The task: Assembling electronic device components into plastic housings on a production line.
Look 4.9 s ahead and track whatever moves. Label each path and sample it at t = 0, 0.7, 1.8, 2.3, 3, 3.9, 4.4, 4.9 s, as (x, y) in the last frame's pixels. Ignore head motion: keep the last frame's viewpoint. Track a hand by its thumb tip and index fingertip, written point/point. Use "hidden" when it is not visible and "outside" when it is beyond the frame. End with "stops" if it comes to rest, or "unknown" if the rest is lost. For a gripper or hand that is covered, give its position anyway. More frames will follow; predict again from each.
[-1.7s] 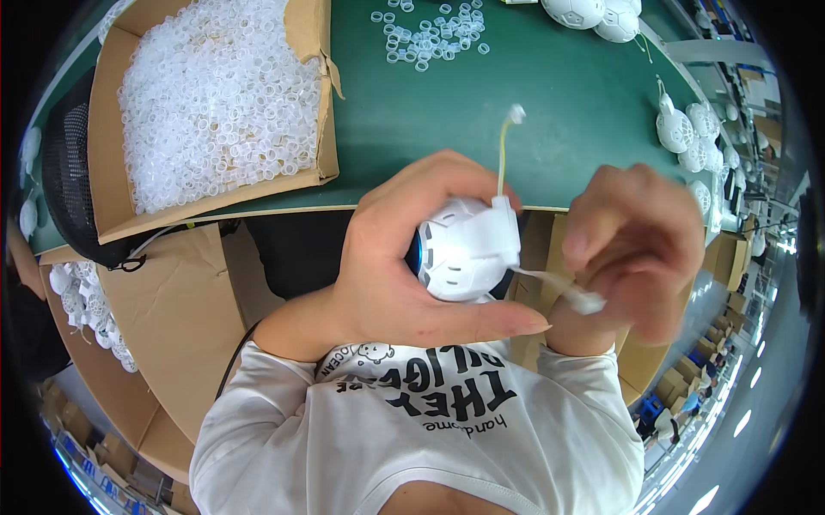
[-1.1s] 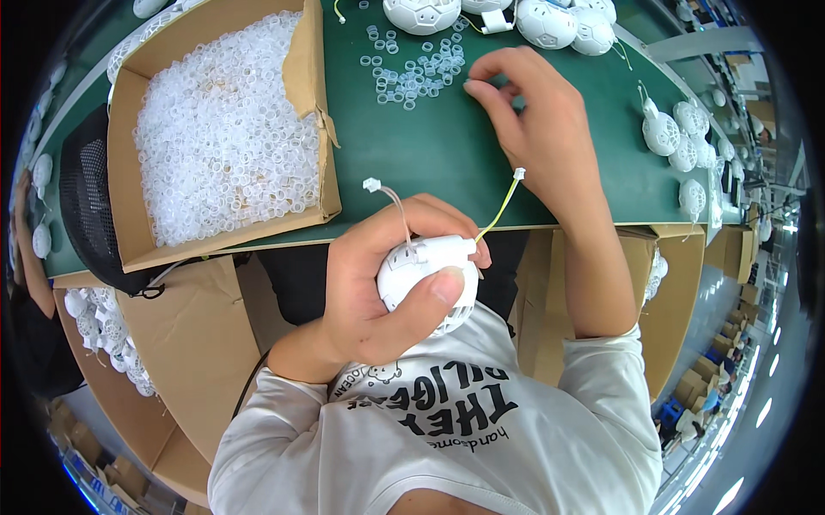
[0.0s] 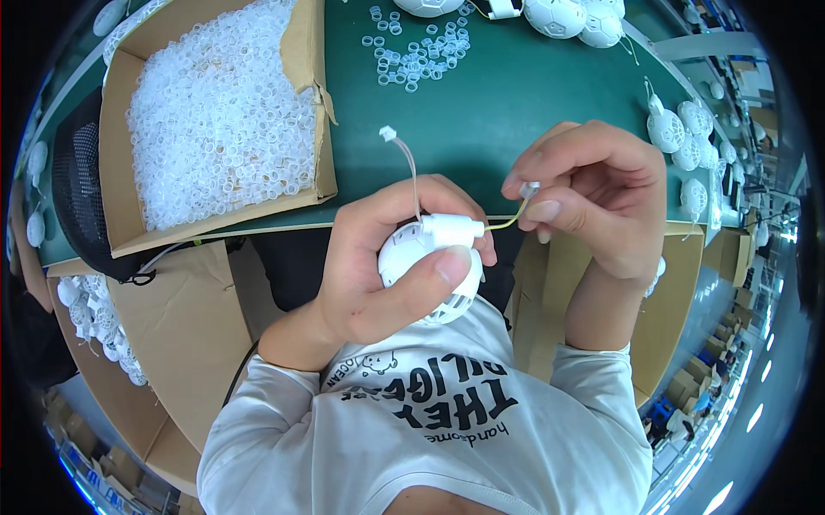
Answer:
white round fan housing with wires: (431, 268) (452, 265) (404, 279) (394, 272) (402, 269) (700, 166) hidden hidden
small clear plastic ring: (526, 191) (562, 222) (455, 279) hidden hidden hidden hidden hidden
left hand: (461, 261)/(479, 232) (466, 241)/(474, 207) (451, 302)/(443, 236) (448, 287)/(428, 231) (445, 307)/(444, 223) (673, 281)/(599, 119) (607, 274)/(621, 154) (618, 309)/(654, 222)
right hand: (537, 204)/(534, 172) (576, 264)/(583, 208) (476, 371)/(517, 304) (456, 404)/(494, 349) (490, 358)/(535, 299) (677, 190)/(732, 136) (731, 130)/(749, 131) (678, 32)/outside

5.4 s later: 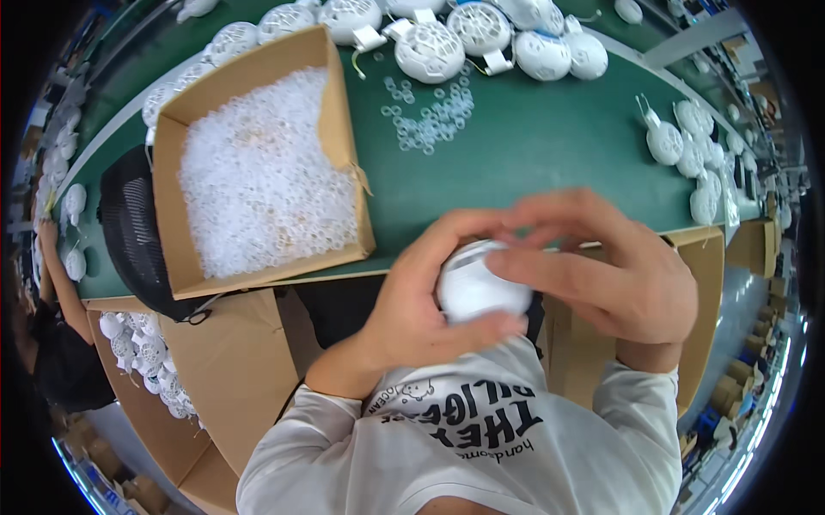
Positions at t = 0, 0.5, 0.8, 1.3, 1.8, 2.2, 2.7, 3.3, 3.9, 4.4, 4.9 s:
white round fan housing with blue label: (483, 283) (452, 286) (472, 316) (459, 310) (451, 296) (446, 295) (449, 292) (497, 323) (468, 284) (463, 287) (449, 297)
small clear plastic ring: hidden hidden hidden hidden hidden (512, 190) (500, 212) hidden hidden hidden hidden
left hand: (515, 336)/(505, 208) (459, 311)/(474, 248) (470, 342)/(499, 287) (457, 320)/(480, 278) (463, 271)/(479, 244) (464, 269)/(482, 250) (465, 276)/(479, 254) (322, 473)/(358, 401) (459, 304)/(455, 267) (440, 312)/(439, 265) (465, 308)/(449, 268)
right hand: (555, 293)/(523, 240) (536, 250)/(526, 238) (490, 171)/(480, 155) (467, 143)/(462, 129) (508, 147)/(508, 130) (518, 193)/(503, 176) (511, 219)/(493, 201) outside/(337, 501) (470, 318)/(471, 273) (460, 303)/(464, 261) (508, 138)/(502, 112)

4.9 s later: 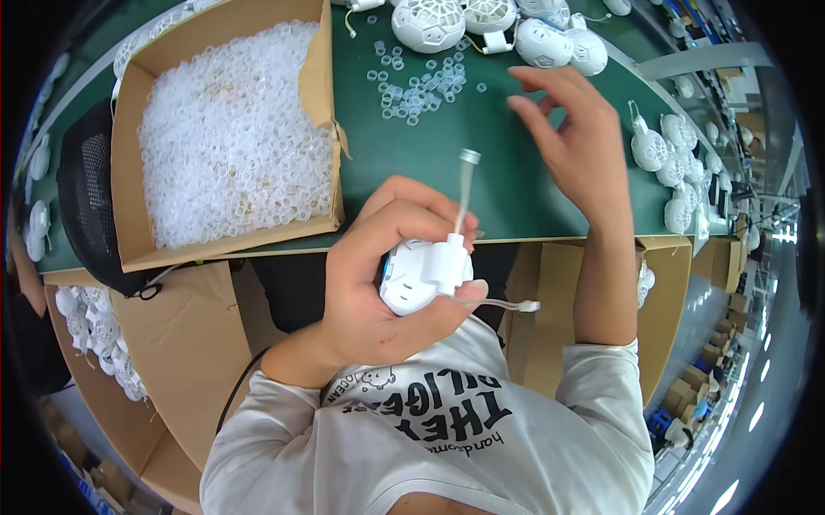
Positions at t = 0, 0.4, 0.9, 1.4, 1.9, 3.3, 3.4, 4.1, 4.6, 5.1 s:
white round fan housing with blue label: (423, 276) (419, 284) (416, 290) (411, 299) (418, 287) (414, 299) (411, 301) (426, 309) (432, 309) (424, 304)
small clear plastic ring: (481, 88) (492, 112) (510, 157) (510, 191) (504, 210) (478, 294) (476, 300) (489, 306) (495, 303) (500, 300)
left hand: (466, 292)/(452, 240) (454, 294)/(450, 254) (451, 291)/(455, 251) (448, 300)/(451, 262) (455, 283)/(458, 239) (452, 311)/(445, 266) (453, 315)/(450, 268) (455, 331)/(462, 273) (460, 319)/(464, 280) (462, 334)/(465, 273)
right hand: (526, 99)/(523, 70) (493, 106)/(490, 89) (516, 169)/(496, 147) (521, 198)/(497, 183) (512, 226)/(505, 199) (473, 309)/(503, 278) (473, 305)/(502, 275) (497, 308)/(521, 283) (491, 310)/(517, 289) (489, 306)/(515, 275)

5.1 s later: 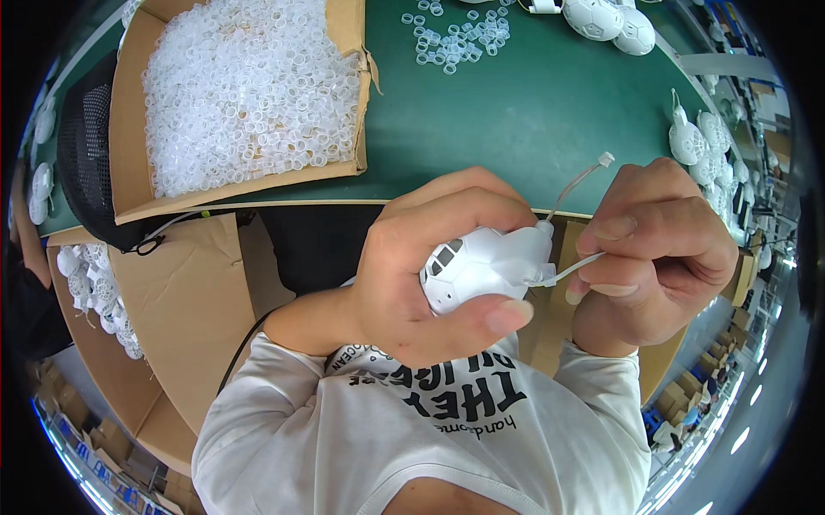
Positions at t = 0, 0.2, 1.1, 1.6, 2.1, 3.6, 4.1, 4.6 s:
white round fan housing with blue label: (480, 268) (482, 240) (496, 243) (530, 220) (541, 216) (516, 224) (504, 228) (666, 219)
small clear plastic ring: (545, 274) (542, 252) hidden hidden (566, 245) (555, 233) (532, 238) hidden
left hand: (521, 311)/(527, 234) (539, 296)/(519, 187) (533, 290)/(527, 192) (557, 267)/(559, 174) (560, 262)/(564, 173) (542, 232)/(524, 176) (550, 252)/(527, 191) (690, 265)/(629, 131)
right hand: (575, 276)/(608, 237) (560, 328)/(602, 265) (552, 348)/(596, 275) (554, 269)/(591, 241) (564, 256)/(592, 234) (548, 234)/(582, 227) (548, 246)/(568, 217) (620, 278)/(690, 169)

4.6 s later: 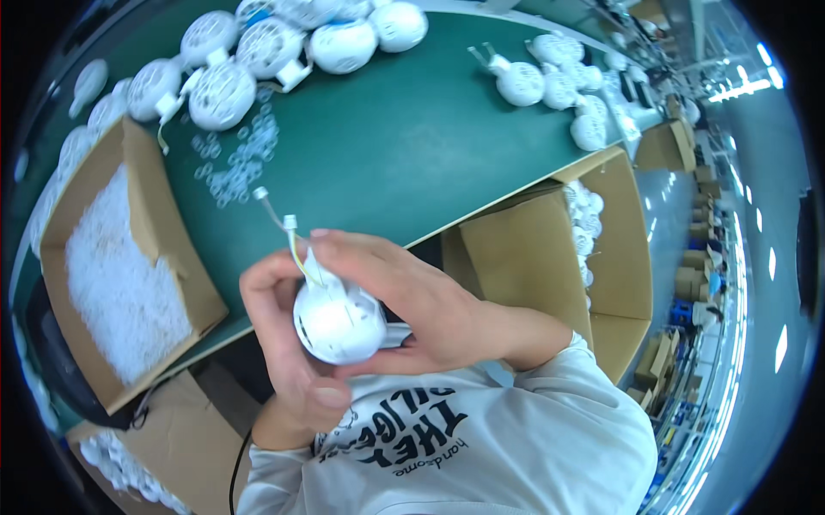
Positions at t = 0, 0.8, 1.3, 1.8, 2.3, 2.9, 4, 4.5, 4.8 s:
white round fan housing with yellow and white wires: (400, 26) (400, 26) (381, 233) (315, 355) (302, 357) (305, 352) (317, 358) (326, 366) (326, 364)
small clear plastic ring: hidden hidden hidden hidden hidden hidden (186, 297) (211, 340) (218, 339)
left hand: (346, 370)/(277, 257) (317, 336)/(271, 261) (242, 389)/(177, 284) (229, 415)/(221, 362) (208, 403)/(210, 344) (216, 393)/(207, 349) (209, 384)/(219, 344) (227, 393)/(247, 359) (238, 386)/(259, 358)
right hand: (353, 371)/(318, 266) (439, 10)/outside (240, 301)/(164, 197) (227, 391)/(189, 354) (199, 232)/(180, 222) (193, 231)/(186, 223) (188, 296)/(176, 285) (215, 335)/(204, 323) (242, 339)/(228, 335)

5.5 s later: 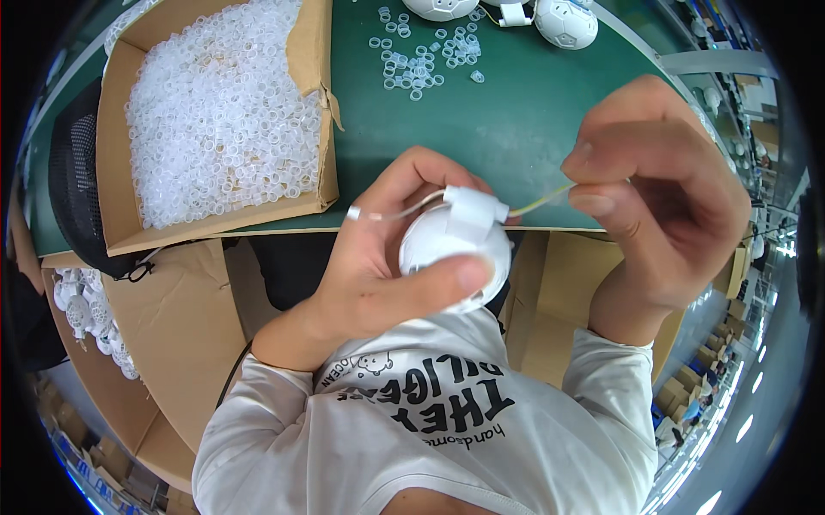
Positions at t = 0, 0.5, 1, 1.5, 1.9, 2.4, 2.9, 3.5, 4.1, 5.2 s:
white round fan housing with yellow and white wires: (454, 254) (431, 266) (406, 270) (392, 271) (393, 286) (383, 281) (372, 282) (412, 303) (396, 280) (426, 264)
small clear plastic ring: (501, 212) (485, 256) hidden hidden hidden hidden hidden hidden hidden hidden
small clear plastic ring: hidden hidden hidden hidden hidden hidden hidden (526, 170) (530, 210) (489, 271)
left hand: (478, 268)/(486, 192) (482, 273)/(473, 216) (466, 285)/(453, 240) (442, 312)/(445, 236) (439, 299)/(446, 259) (436, 314)/(438, 260) (436, 330)/(428, 256) (449, 307)/(477, 223) (451, 289)/(451, 179) (458, 278)/(465, 206)
right hand: (565, 203)/(582, 167) (507, 259)/(546, 226) (490, 291)/(538, 260) (481, 292)/(528, 276) (469, 322)/(507, 306) (450, 355)/(502, 309) (453, 352)/(506, 321) (528, 184)/(528, 144) (508, 229)/(545, 198) (510, 341)/(556, 263)

